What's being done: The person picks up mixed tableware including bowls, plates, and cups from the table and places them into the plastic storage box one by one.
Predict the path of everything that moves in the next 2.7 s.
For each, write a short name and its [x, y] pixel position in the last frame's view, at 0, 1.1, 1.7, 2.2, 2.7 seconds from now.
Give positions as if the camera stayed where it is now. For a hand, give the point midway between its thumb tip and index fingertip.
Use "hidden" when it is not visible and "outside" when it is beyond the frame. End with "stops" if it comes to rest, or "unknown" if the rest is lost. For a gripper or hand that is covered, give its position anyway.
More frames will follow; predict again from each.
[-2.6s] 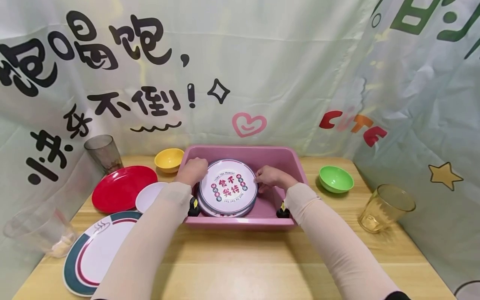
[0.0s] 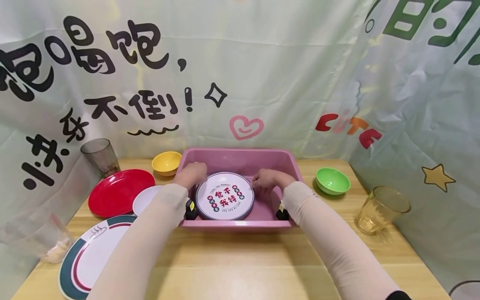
left hand: [208, 179] [208, 169] [190, 169] [167, 173] [140, 185]
right hand: [255, 188] [272, 174] [282, 175] [295, 172] [304, 174]

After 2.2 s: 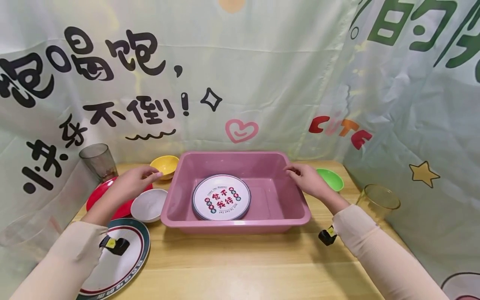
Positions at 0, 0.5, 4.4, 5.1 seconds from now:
left hand: [164, 175] [138, 187] [106, 237] [98, 224]
right hand: [289, 172] [297, 174] [299, 182] [298, 182]

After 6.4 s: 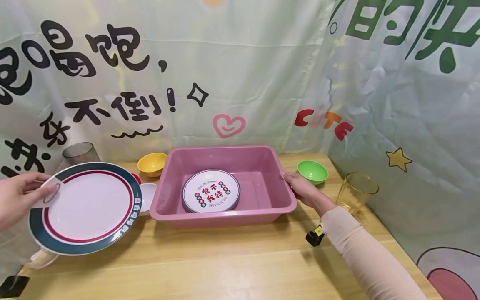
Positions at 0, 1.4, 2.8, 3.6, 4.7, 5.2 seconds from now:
white plate with teal rim: [87, 207] [129, 173] [181, 166] [201, 164] [210, 162] [213, 161]
left hand: [56, 186] [100, 155] [156, 150] [176, 153] [188, 152] [191, 150]
right hand: [285, 174] [284, 174] [259, 158] [242, 159] [243, 155] [244, 152]

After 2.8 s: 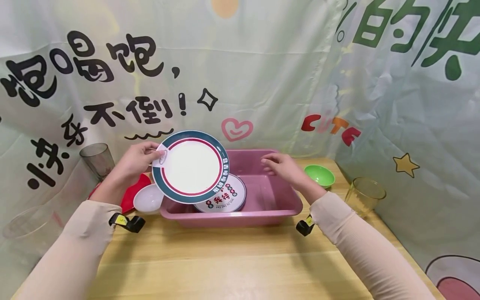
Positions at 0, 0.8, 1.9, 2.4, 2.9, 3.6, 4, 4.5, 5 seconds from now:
white plate with teal rim: [191, 167] [209, 166] [218, 163] [221, 162] [221, 165] [220, 171] [221, 174] [221, 179] [220, 183]
left hand: [167, 151] [186, 154] [197, 154] [199, 152] [201, 155] [200, 159] [201, 162] [201, 167] [201, 173]
right hand: [265, 160] [249, 162] [250, 158] [251, 155] [250, 159] [249, 167] [250, 170] [250, 175] [250, 178]

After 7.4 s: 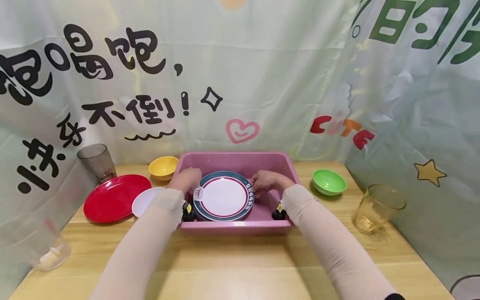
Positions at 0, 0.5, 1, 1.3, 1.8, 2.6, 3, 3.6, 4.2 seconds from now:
left hand: [202, 189] [202, 188] [202, 186] [204, 181] [199, 170] [176, 167] [158, 169] [126, 177] [115, 186]
right hand: [256, 192] [255, 192] [255, 187] [259, 181] [268, 171] [290, 169] [296, 170] [302, 177] [301, 180]

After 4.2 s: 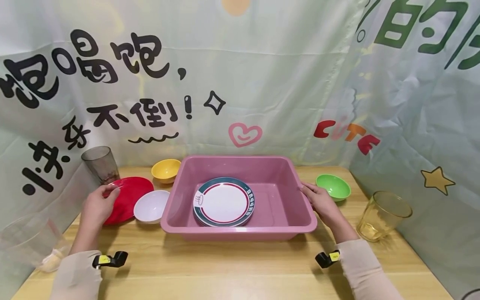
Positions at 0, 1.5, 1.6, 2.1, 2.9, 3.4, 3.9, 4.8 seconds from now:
red plate: [122, 200] [121, 200] [120, 200] [121, 199] [120, 197] [120, 194] [116, 189] [110, 172]
left hand: [117, 189] [95, 205] [93, 207] [93, 214] [91, 204] [91, 200] [88, 194] [81, 180]

